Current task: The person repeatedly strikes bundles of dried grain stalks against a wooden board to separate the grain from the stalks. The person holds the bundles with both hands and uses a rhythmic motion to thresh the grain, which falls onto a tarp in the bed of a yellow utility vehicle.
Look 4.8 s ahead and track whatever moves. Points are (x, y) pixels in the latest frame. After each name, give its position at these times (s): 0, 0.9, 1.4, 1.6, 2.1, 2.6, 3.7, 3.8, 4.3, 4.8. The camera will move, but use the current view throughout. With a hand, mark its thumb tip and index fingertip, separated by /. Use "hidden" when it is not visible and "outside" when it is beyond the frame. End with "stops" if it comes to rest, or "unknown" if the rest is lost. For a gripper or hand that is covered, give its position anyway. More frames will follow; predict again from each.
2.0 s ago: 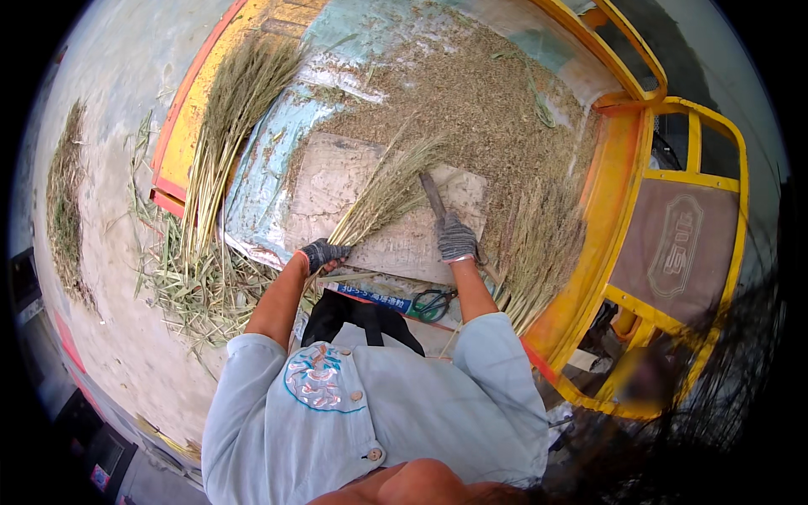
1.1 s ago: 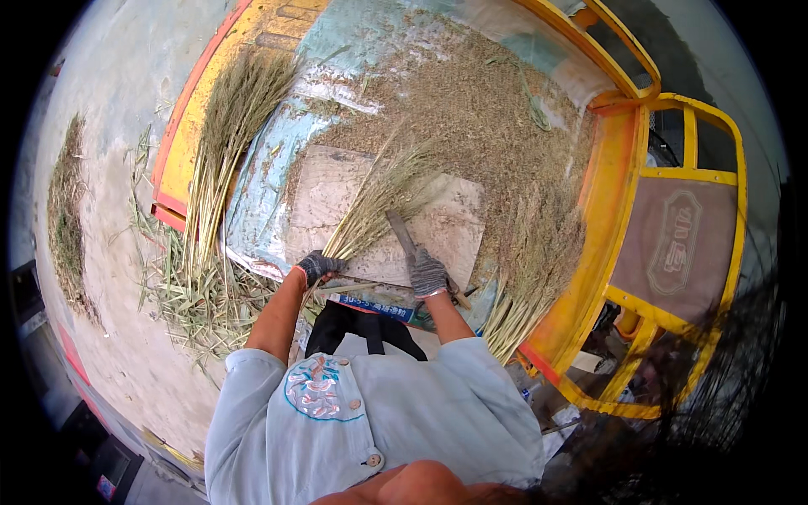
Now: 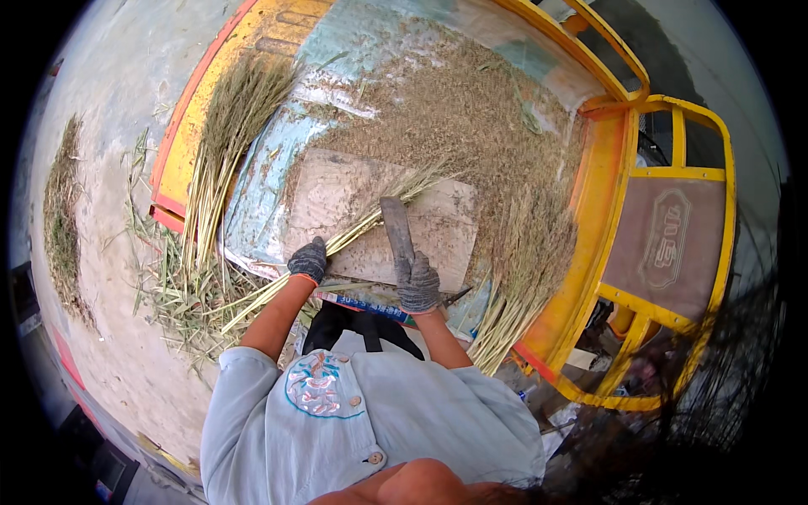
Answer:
metal blade with wooden handle: (400, 239) (414, 211) (412, 229) (453, 213) (482, 210) (438, 247) (400, 258) (404, 259) (418, 262) (451, 210)
bundle of greenish grain stalks: (361, 227) (357, 235) (358, 239) (359, 235) (359, 233) (357, 226) (376, 235) (377, 239) (371, 235) (364, 233)
left hand: (327, 258)/(317, 246) (322, 253)/(320, 252) (320, 248)/(319, 247) (321, 247)/(320, 247) (321, 250)/(317, 246) (346, 253)/(348, 262) (371, 287)/(355, 282) (371, 288)/(363, 288) (361, 272)/(354, 280) (349, 270)/(340, 275)
right hand: (404, 260)/(413, 260) (414, 233)/(422, 233) (417, 246)/(426, 247) (447, 233)/(456, 236) (475, 221)/(484, 221) (434, 261)/(438, 261) (399, 268)/(407, 268) (403, 269)/(409, 271) (415, 280)/(423, 277) (444, 231)/(452, 234)

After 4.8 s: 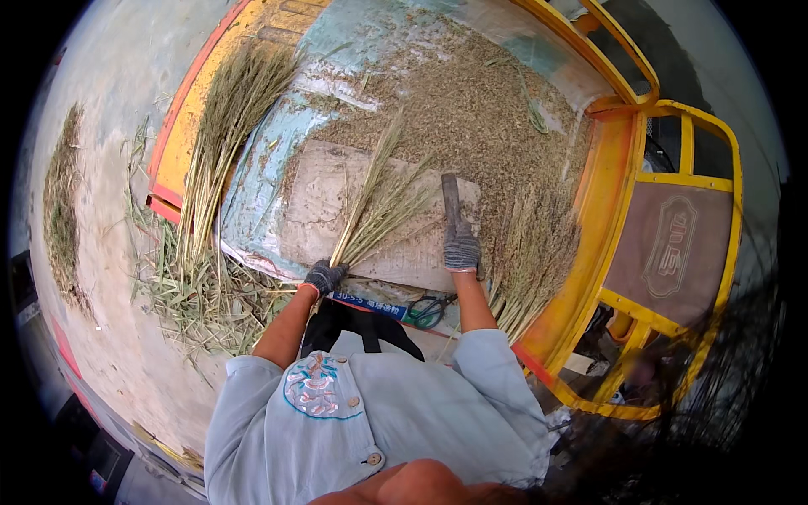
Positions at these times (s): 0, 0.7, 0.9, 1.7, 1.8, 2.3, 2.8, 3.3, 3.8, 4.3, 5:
metal blade with wooden handle: (452, 207) (371, 252) (411, 212) (364, 242) (412, 211) (396, 229) (420, 230) (420, 235) (381, 240) (358, 257) (359, 244)
bundle of greenish grain stalks: (362, 227) (358, 226) (355, 234) (355, 232) (354, 235) (357, 233) (359, 237) (369, 247) (354, 234) (354, 231) (361, 224)
left hand: (347, 266)/(337, 270) (342, 263)/(331, 270) (339, 268)/(330, 270) (317, 255)/(316, 250) (318, 255)/(318, 252) (321, 258)/(320, 253) (329, 276)/(324, 266) (351, 287)/(351, 287) (318, 244)/(315, 242) (329, 262)/(316, 247) (334, 242)/(319, 262)
right hand: (445, 229)/(453, 231) (388, 258)/(398, 252) (419, 228)/(428, 223) (381, 256)/(391, 254) (415, 232)/(424, 233) (400, 250)/(409, 249) (414, 245)/(426, 242) (417, 248)/(427, 245) (388, 267)/(400, 262) (379, 272)/(390, 272) (379, 254)/(389, 252)

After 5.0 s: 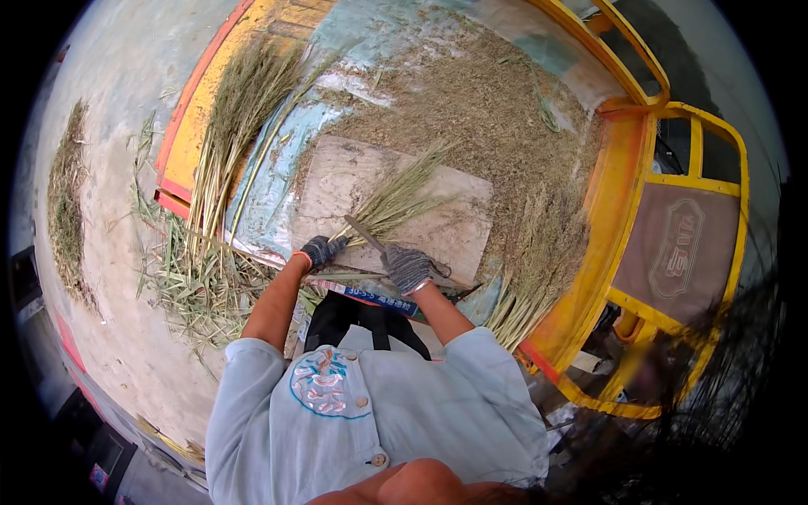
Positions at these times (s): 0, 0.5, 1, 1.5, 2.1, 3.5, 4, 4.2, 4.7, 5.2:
metal blade with wooden handle: (371, 240) (374, 234) (380, 236) (370, 244) (384, 234) (452, 226) (456, 269) (450, 266) (410, 265) (395, 263)
bundle of greenish grain stalks: (372, 220) (361, 226) (365, 230) (367, 228) (360, 226) (366, 224) (373, 233) (373, 236) (360, 222) (358, 233)
left hand: (346, 238)/(331, 258) (345, 244)/(326, 240) (334, 247)/(328, 239) (335, 242)/(328, 237) (339, 242)/(327, 234) (343, 241)/(326, 232) (336, 260)/(337, 244) (343, 267)/(342, 254) (344, 251)/(346, 254) (335, 247)/(348, 258)
right hand: (391, 250)/(400, 248) (398, 246)/(408, 245) (401, 250)/(411, 249) (388, 258)/(399, 256) (391, 253)/(403, 252) (460, 245)/(469, 241) (452, 282)/(458, 286) (446, 280)/(453, 283) (416, 283)/(425, 278) (392, 278)/(400, 267)

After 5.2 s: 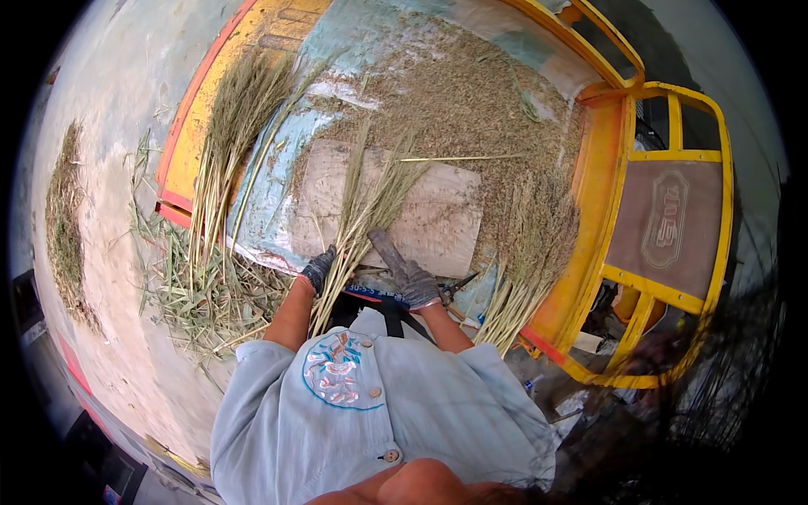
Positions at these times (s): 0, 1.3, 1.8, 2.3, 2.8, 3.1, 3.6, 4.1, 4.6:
metal blade with wooden handle: (393, 259) (405, 202) (413, 217) (458, 286) (387, 227) (474, 222) (500, 220) (438, 252) (442, 258)
bundle of greenish grain stalks: (356, 230) (330, 239) (353, 139) (460, 180) (399, 207) (398, 214) (394, 214) (364, 222) (233, 151)
left hand: (334, 244)/(348, 255) (303, 304)/(298, 298) (340, 206)/(334, 198) (427, 189)/(426, 185) (364, 218)/(364, 212) (367, 219)/(363, 220) (358, 222)/(358, 220) (339, 246)/(331, 235) (247, 177)/(234, 168)
right hand: (391, 273)/(398, 262) (410, 215)/(418, 217) (419, 233)/(426, 232) (452, 295)/(458, 299) (402, 250)/(412, 249) (468, 236)/(476, 237) (490, 225)/(495, 229) (435, 269)/(445, 268) (435, 276)/(450, 280)

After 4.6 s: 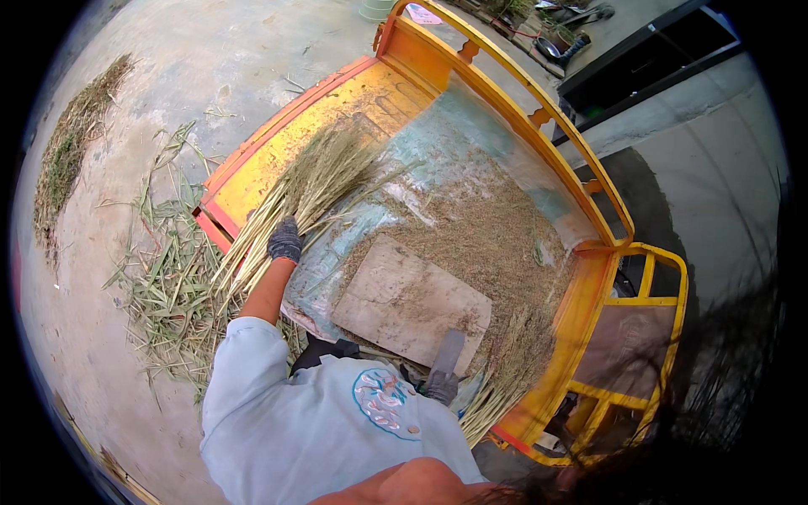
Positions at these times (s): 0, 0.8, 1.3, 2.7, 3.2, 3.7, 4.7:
metal blade with wooden handle: (447, 357) (420, 363) (416, 363) (436, 332) stops
bundle of brown seed-laden stalks: hidden hidden hidden (497, 390) (502, 385) (511, 392) (633, 314)
long green single stalk: (333, 218) (330, 219) (304, 216) hidden hidden hidden hidden
left hand: (302, 236)/(291, 221) (323, 239)/(316, 235) (299, 234)/(299, 228) (348, 361)/(341, 353) (340, 364)/(333, 358) (353, 362)/(346, 356) (542, 377)/(551, 338)
right hand: (440, 370)/(448, 376) (419, 382)/(428, 387) (413, 378)/(421, 385) (485, 399)/(499, 405) (490, 398)/(497, 402) (506, 398)/(512, 400) (598, 344)/(594, 337)

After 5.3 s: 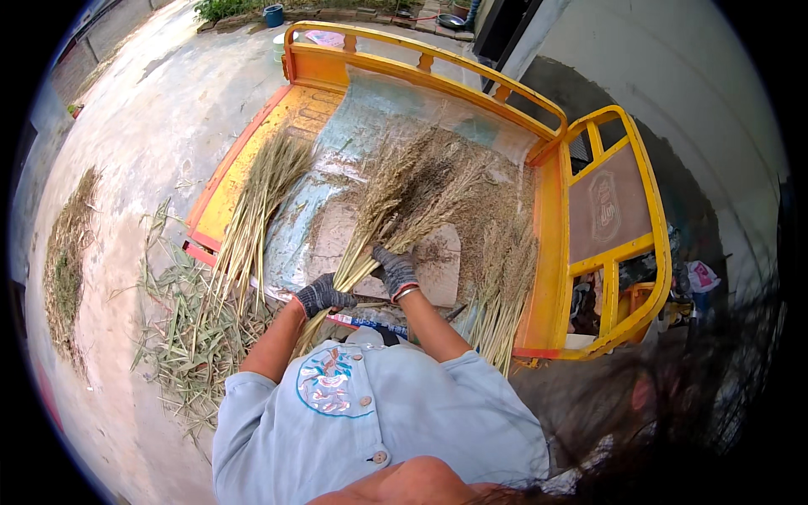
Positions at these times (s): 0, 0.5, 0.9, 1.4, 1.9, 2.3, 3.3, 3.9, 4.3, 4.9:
metal blade with wooden handle: (404, 264) (404, 264) (404, 264) (404, 264) (404, 264) (404, 264) (403, 256) (371, 264) (401, 254) (368, 283)
bundle of brown seed-laden stalks: (376, 227) (354, 241) (361, 233) (368, 229) (363, 238) (371, 243) (354, 266) (360, 264) (358, 273) (370, 277)
left hand: (347, 303)/(343, 295) (332, 303)/(338, 298) (339, 296)/(346, 287) (351, 296)/(353, 288) (353, 305)/(350, 307) (353, 311)/(339, 296) (338, 314)/(323, 311) (325, 310)/(317, 307) (318, 305)/(316, 306) (349, 330)/(345, 329)
right hand: (364, 247)/(370, 244) (376, 251)/(384, 253) (368, 250)/(373, 247) (371, 239)/(360, 236) (362, 247)/(352, 245) (360, 249)/(357, 249) (389, 274)/(401, 271) (376, 285)/(385, 281) (405, 266)/(408, 262) (369, 305)/(379, 299)

